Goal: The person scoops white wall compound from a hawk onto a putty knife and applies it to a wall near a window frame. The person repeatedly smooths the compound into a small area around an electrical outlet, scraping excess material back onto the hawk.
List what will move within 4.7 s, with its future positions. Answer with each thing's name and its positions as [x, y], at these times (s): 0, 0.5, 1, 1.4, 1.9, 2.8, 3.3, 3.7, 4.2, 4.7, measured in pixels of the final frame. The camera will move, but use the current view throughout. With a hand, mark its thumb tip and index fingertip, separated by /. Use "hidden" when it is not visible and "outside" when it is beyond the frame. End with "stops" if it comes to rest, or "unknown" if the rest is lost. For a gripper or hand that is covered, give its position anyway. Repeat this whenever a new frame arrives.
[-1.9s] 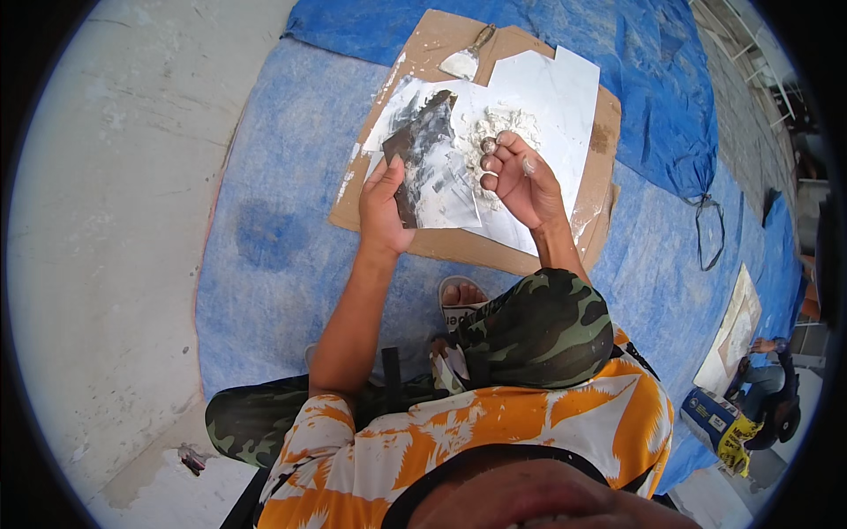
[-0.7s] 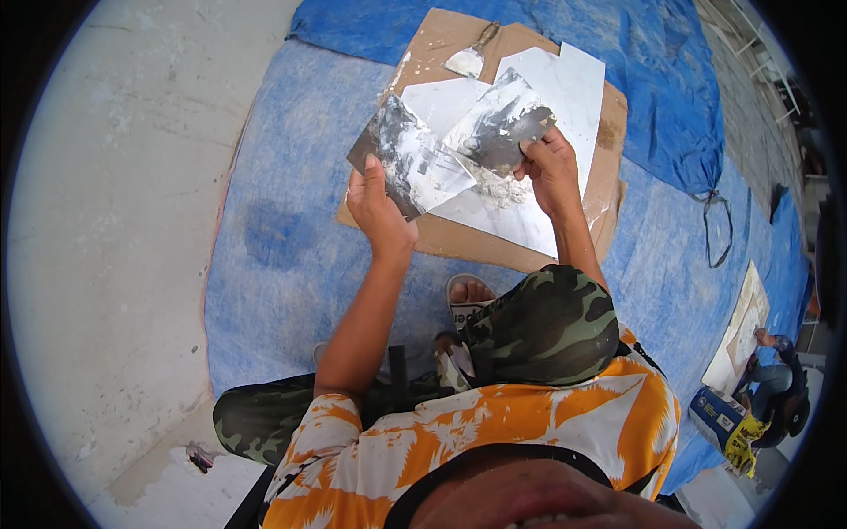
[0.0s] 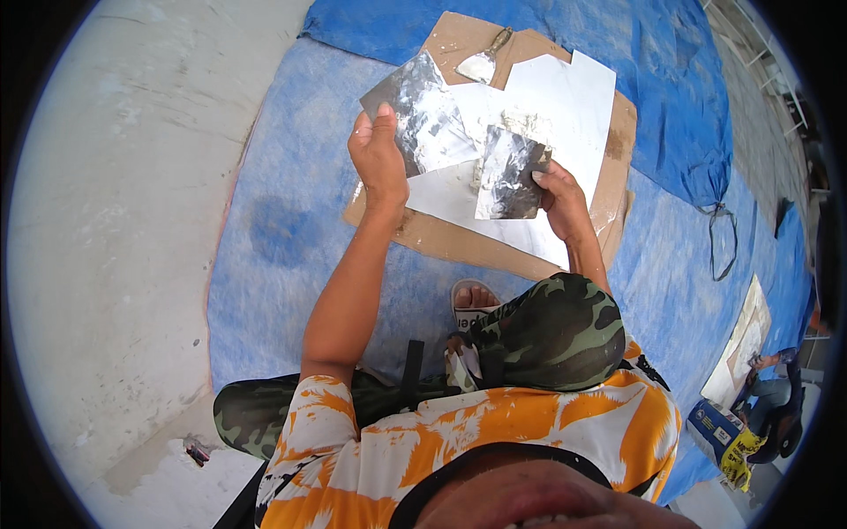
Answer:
wide metal plastering plate (hawk): [418, 115] [404, 125] [414, 131] [394, 144] [308, 171] [267, 394] [259, 399] [255, 403] [263, 425] [182, 461]
metal putty scraper blade: [512, 173] [509, 150] [507, 171] [414, 109] [380, 135] [393, 105] [403, 82] [107, 181] [323, 171] [556, 180]
left hand: [383, 105]/[399, 106] [379, 126]/[388, 122] [387, 136]/[403, 136] [350, 137]/[364, 156] [287, 194]/[297, 182] [260, 410]/[259, 399] [254, 415]/[253, 404] [255, 421]/[252, 410] [258, 439]/[258, 429] [176, 473]/[174, 457]
right hand: [536, 171]/[525, 158] [512, 168]/[499, 152] [529, 157]/[513, 158] [446, 108]/[418, 104] [391, 132]/[370, 126] [556, 90]/[564, 67] [391, 69]/[399, 40] [78, 217]/[78, 177] [317, 169]/[312, 147] [575, 183]/[578, 162]

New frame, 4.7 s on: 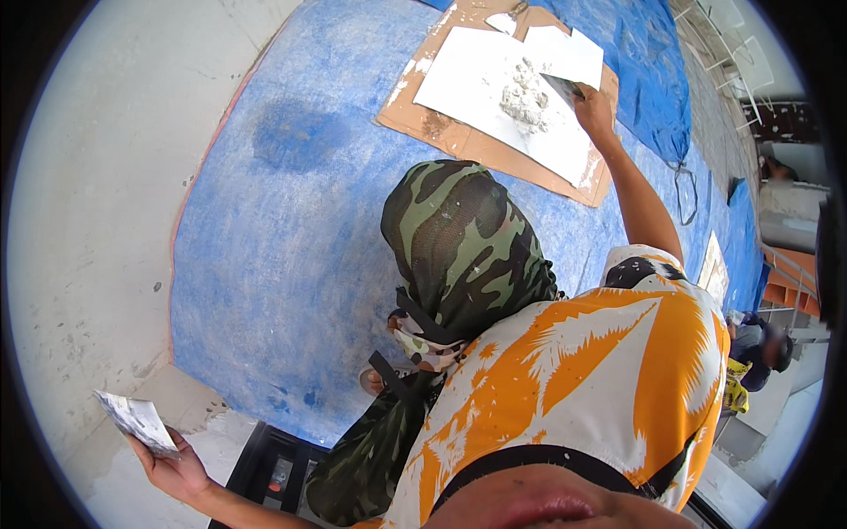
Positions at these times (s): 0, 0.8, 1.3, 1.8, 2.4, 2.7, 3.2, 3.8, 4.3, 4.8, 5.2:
wide metal plastering plate (hawk): [138, 422] [146, 306] [157, 236] [409, 66] [312, 62] [275, 113] [323, 132] [258, 74] [133, 403] outside outside
metal putty scraper blade: [561, 89] [557, 124] [557, 142] [487, 23] [571, 107] [580, 89] [547, 152] [303, 28] [141, 360] [192, 398] [227, 445]
left hand: [130, 439]/[128, 418] [121, 314]/[132, 295] [129, 249]/[141, 226] [378, 61]/[392, 54] [286, 52]/[294, 48] [250, 103]/[258, 100] [296, 126]/[307, 119] [210, 93]/[228, 75] [131, 418]/[125, 401] outside/[188, 520] outside
right hand: [574, 95]/[573, 83] [583, 129]/[567, 125] [581, 143]/[568, 142] [494, 47]/[487, 18] [592, 113]/[579, 103] [595, 94]/[583, 86] [568, 158]/[552, 149] [359, 41]/[310, 29] [138, 331]/[130, 376] [184, 400]/[187, 394] [219, 447]/[221, 449]

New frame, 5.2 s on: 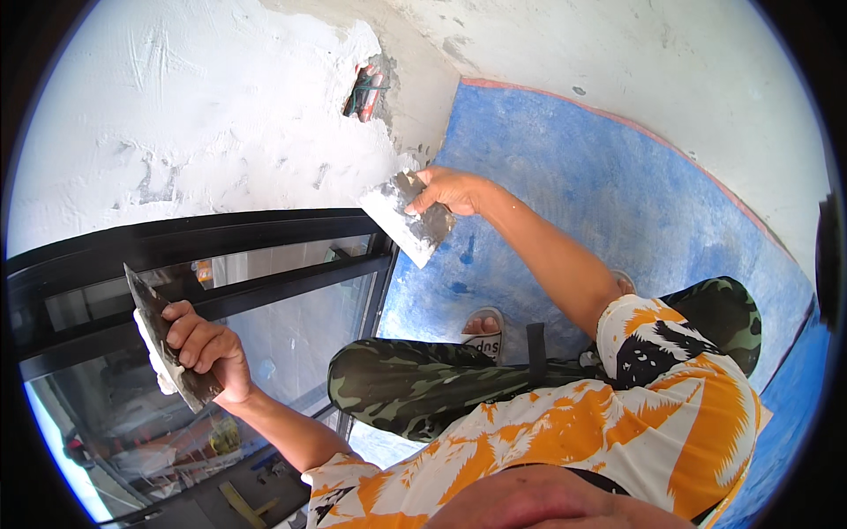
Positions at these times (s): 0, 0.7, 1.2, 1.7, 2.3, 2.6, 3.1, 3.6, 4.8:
wide metal plastering plate (hawk): [165, 337] [310, 240] [296, 264] [296, 298] [293, 293] [290, 296] [283, 293] [276, 296] [244, 284]
metal putty scraper blade: [409, 217] [416, 153] [400, 186] [346, 79] [361, 59] [366, 68] [361, 65] [354, 52] [354, 159]
left hand: [160, 332]/[166, 310] [276, 245]/[284, 232] [263, 267]/[267, 252] [258, 304]/[261, 289] [256, 300]/[263, 285] [250, 305]/[257, 284] [244, 306]/[250, 285] [239, 311]/[244, 284] [218, 302]/[215, 285]
right hand: [407, 212]/[396, 198] [444, 162]/[426, 140] [416, 186]/[398, 179] [347, 112]/[329, 89] [381, 82]/[364, 56] [388, 78]/[365, 62] [376, 77]/[356, 53] [369, 64]/[352, 47] [406, 148]/[363, 149]

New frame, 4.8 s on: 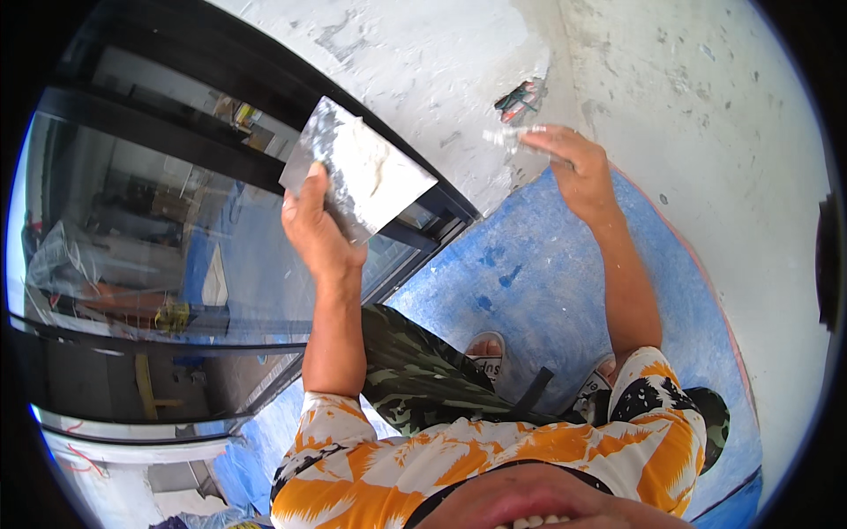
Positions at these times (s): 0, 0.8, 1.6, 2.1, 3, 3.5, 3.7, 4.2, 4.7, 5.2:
wide metal plastering plate (hawk): [356, 169] [346, 211] [350, 212] [367, 196] [366, 207] [367, 199] [361, 204] [358, 207] [360, 205] [361, 200]
metal putty scraper blade: [513, 136] [562, 48] [565, 82] [486, 107] [466, 136] [478, 149] [481, 121] [566, 140] [488, 174] [512, 150]
left hand: [321, 167]/[323, 153] [304, 207]/[313, 193] [305, 208]/[319, 190] [321, 189]/[336, 168] stops
right hand: [555, 155]/[528, 134] [568, 67]/[565, 45] [569, 103]/[567, 77] [499, 134]/[493, 109] [469, 163]/[472, 127] [475, 171]/[479, 142] [475, 147]/[490, 123] [558, 146]/[558, 136] [496, 181]/[493, 154] [500, 178]/[506, 148]

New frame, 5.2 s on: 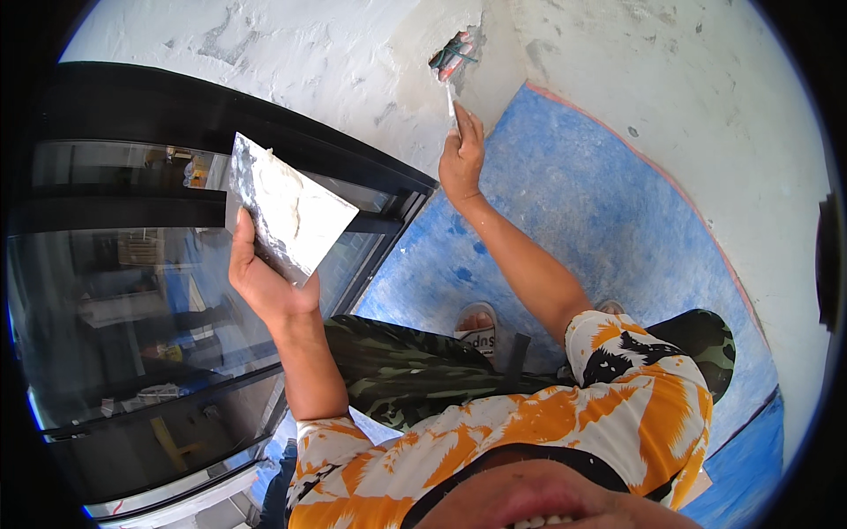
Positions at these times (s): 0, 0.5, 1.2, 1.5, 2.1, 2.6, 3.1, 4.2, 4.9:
wide metal plastering plate (hawk): [287, 208] [285, 209] [278, 207] [276, 212] [277, 211] [278, 203] [311, 195] [302, 189] [307, 205]
metal putty scraper blade: [453, 108] [438, 93] [443, 104] [348, 51] [346, 99] [383, 85] [410, 95] [512, 39] [468, 10]
left hand: [240, 217]/[251, 186] [234, 221]/[248, 186] [230, 217]/[245, 184] [232, 219]/[247, 187] [232, 217]/[246, 184] [230, 212]/[245, 179] [277, 194]/[295, 174] [252, 199]/[253, 179] [258, 213]/[263, 198]
right hand: [446, 141]/[445, 108] [426, 117]/[435, 99] [417, 134]/[434, 108] [358, 97]/[369, 63] [380, 138]/[375, 95] [398, 120]/[397, 79] [405, 125]/[388, 92] [525, 66]/[511, 54] [471, 29]/[471, 10]

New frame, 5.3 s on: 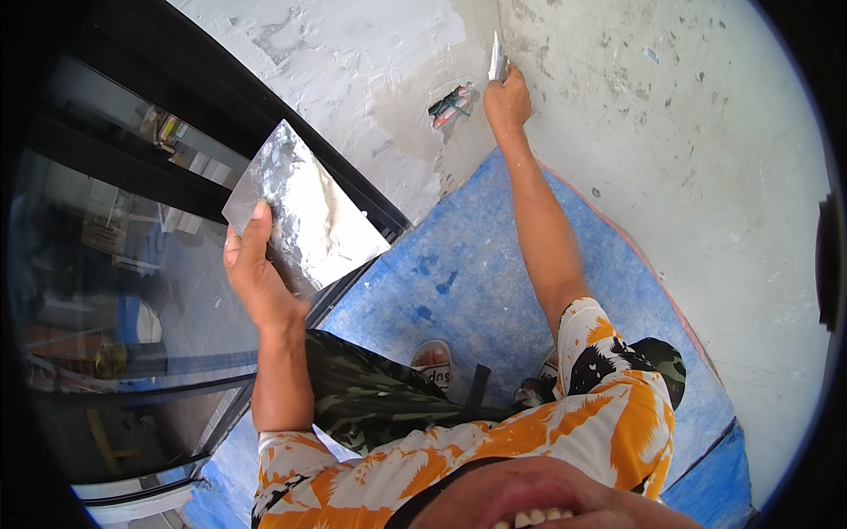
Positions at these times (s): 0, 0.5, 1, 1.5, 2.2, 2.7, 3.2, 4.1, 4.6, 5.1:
wide metal plastering plate (hawk): [303, 209] [303, 206] [298, 214] [283, 215] [285, 213] [308, 203] [302, 208] [315, 220] [321, 228] [310, 233]
metal putty scraper blade: [498, 60] [434, 95] [374, 151] [419, 103] [373, 142] [405, 228] [462, 143] [470, 167] [452, 171] [431, 168]
left hand: [259, 207]/[263, 194] [256, 204]/[260, 191] [250, 210]/[255, 195] [238, 214]/[243, 202] [237, 212]/[248, 195] [283, 191]/[303, 173] [261, 198]/[272, 177] [274, 209]/[274, 192] [284, 217]/[283, 198] [269, 221]/[269, 201]
right hand: [495, 83]/[498, 62] [444, 121]/[441, 91] [397, 171]/[391, 135] [411, 137]/[420, 104] [380, 165]/[384, 125] [423, 239]/[404, 220] [456, 160]/[461, 145] [476, 179]/[473, 177] [470, 162]/[473, 125] [449, 160]/[459, 123]

